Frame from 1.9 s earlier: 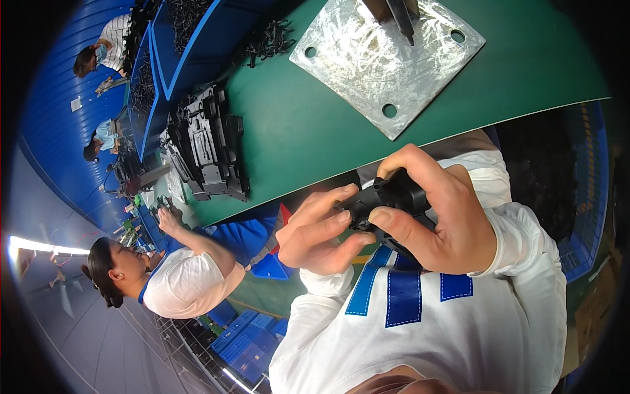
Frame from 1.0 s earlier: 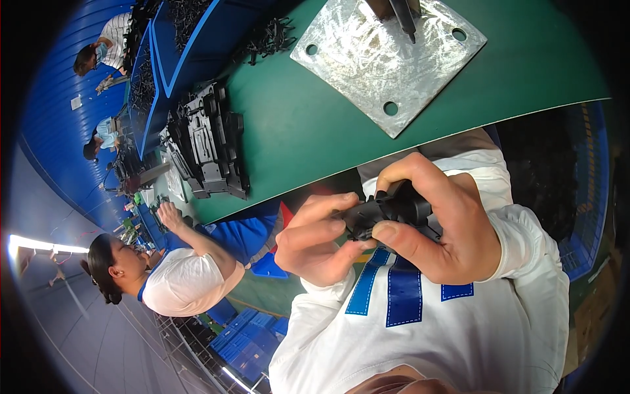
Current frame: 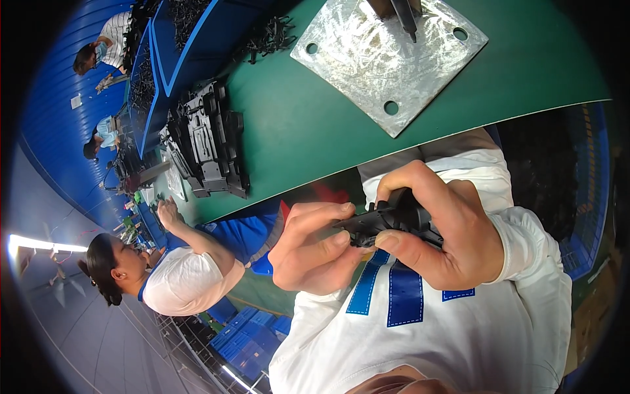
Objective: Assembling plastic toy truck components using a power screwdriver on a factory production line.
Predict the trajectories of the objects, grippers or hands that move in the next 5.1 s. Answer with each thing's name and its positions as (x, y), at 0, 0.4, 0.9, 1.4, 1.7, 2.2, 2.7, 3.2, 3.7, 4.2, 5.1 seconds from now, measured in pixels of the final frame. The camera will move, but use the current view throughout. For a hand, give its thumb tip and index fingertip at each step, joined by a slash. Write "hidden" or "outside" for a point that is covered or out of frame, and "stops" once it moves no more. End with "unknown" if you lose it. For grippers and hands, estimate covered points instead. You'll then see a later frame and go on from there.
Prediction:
black plastic toy truck chassis: (394, 220) (400, 234) (400, 234) (399, 229) (402, 216) (397, 197) (371, 196) (391, 226) (408, 237) (428, 278) (435, 295)
left hand: (375, 235)/(340, 233) (380, 230)/(352, 236) (375, 223)/(358, 231) (379, 218)/(357, 222) (383, 223)/(349, 215) (349, 178)/(338, 162) (308, 168)/(287, 142) (320, 190)/(313, 170) (335, 198)/(324, 183) (350, 253)/(354, 242) (361, 277)/(369, 266)
right hand: (384, 246)/(389, 196) (394, 255)/(401, 210) (401, 259)/(419, 213) (395, 247)/(407, 211) (401, 230)/(411, 188) (377, 128)/(363, 138) (328, 130)/(326, 142) (329, 157)/(330, 177) (347, 157)/(345, 180) (381, 204)/(380, 225) (381, 238)/(395, 244)

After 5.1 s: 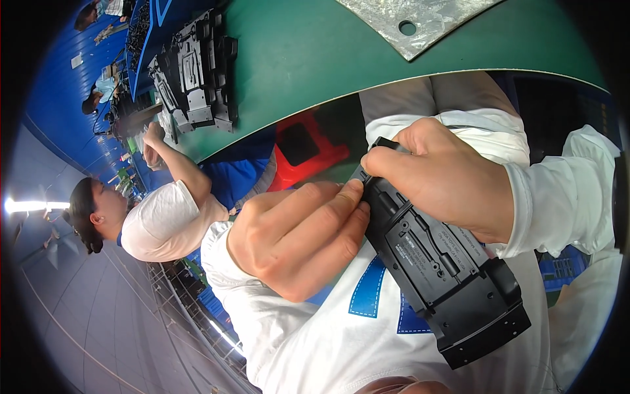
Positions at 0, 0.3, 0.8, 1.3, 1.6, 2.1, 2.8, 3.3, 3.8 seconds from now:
black plastic toy truck chassis: (436, 256) (432, 253) (430, 201) (439, 180) (441, 135) (404, 80) (390, 85) (382, 67) (398, 67)
left hand: (344, 218)/(354, 201) (341, 200)/(350, 195) (336, 175)/(344, 150) (379, 178)/(317, 76) (387, 165)/(317, 57) (372, 117)/(348, 69) (367, 111)/(349, 81) (350, 86)/(327, 62) (359, 93)/(348, 59)
right hand: (374, 171)/(391, 185) (374, 158)/(386, 184) (374, 98)/(362, 122) (411, 65)/(361, 99) (425, 10)/(379, 44) (423, 76)/(410, 24) (416, 84)/(374, 13) (397, 119)/(362, 85) (405, 107)/(369, 64)

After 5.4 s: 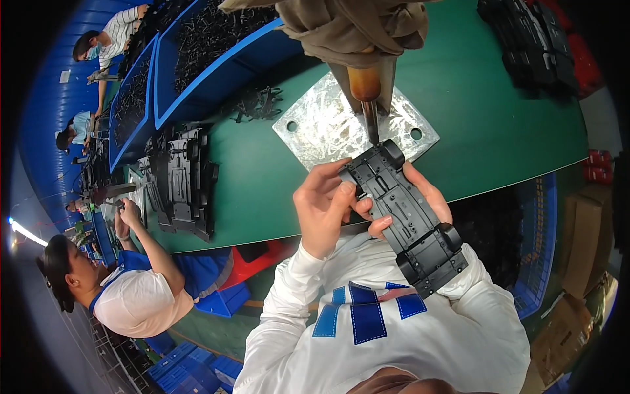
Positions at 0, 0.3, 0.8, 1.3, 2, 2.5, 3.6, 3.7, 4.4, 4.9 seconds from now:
left hand: (349, 182)/(347, 163) (343, 178)/(347, 163) (341, 176)/(345, 161) stops

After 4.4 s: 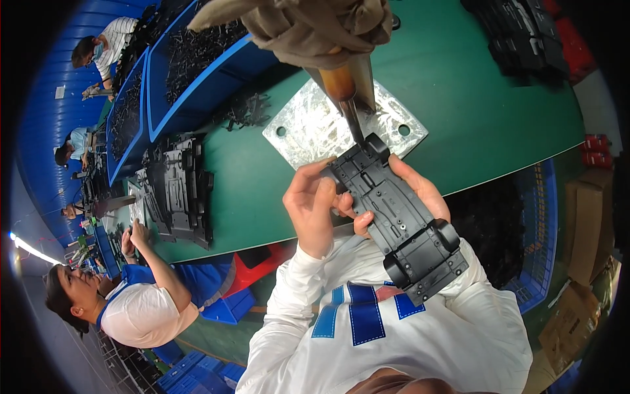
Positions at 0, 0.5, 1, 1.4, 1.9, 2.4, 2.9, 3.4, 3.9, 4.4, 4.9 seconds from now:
black plastic toy truck chassis: (393, 214) (391, 209) (389, 211) (396, 209) (395, 212) (394, 212) (394, 213) (393, 213) (393, 212) (404, 207) (408, 204)
left hand: (326, 176)/(333, 164) (328, 175)/(333, 164) (327, 178)/(332, 168) (329, 172)/(334, 161) (328, 176)/(332, 163) (326, 179)/(329, 162) (327, 181)/(329, 163) (328, 181)/(330, 163) (329, 182)/(330, 163) (350, 174)/(350, 158) (359, 172)/(350, 152)
right hand: (392, 156)/(347, 169) (389, 158)/(354, 167) (386, 163)/(350, 171) (392, 153)/(350, 162) (392, 157)/(349, 167) (392, 157)/(349, 165) (394, 158)/(352, 167) (393, 156)/(351, 166) (394, 156)/(354, 163) (410, 157)/(373, 163) (416, 152)/(376, 157)

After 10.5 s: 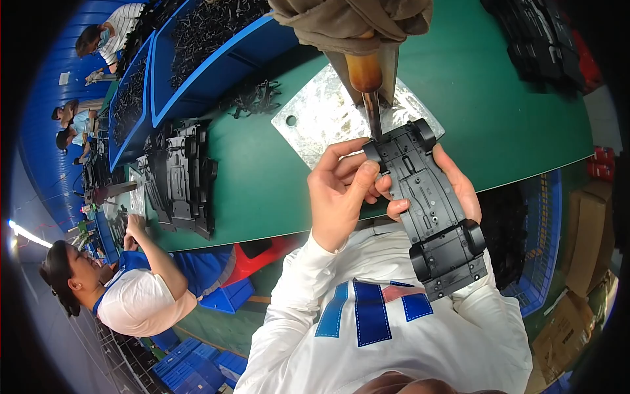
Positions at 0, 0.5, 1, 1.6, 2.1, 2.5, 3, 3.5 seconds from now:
black plastic toy truck chassis: (426, 203) (427, 202) (427, 203) (425, 202) (428, 204) (420, 195) (411, 183) (411, 181)
left hand: (373, 164)/(364, 145) (374, 163)/(362, 144) (373, 165)/(363, 145) (372, 166)/(361, 145) (374, 167)/(362, 145) (369, 157)/(360, 142) (354, 139)/(354, 127) (350, 139)/(354, 127)
right hand: (434, 145)/(395, 145) (436, 143)/(397, 141) (434, 145)/(396, 145) (434, 145)/(395, 145) (436, 145)/(396, 147) (427, 140)/(384, 145) (419, 128)/(382, 131) (419, 127)/(383, 127)

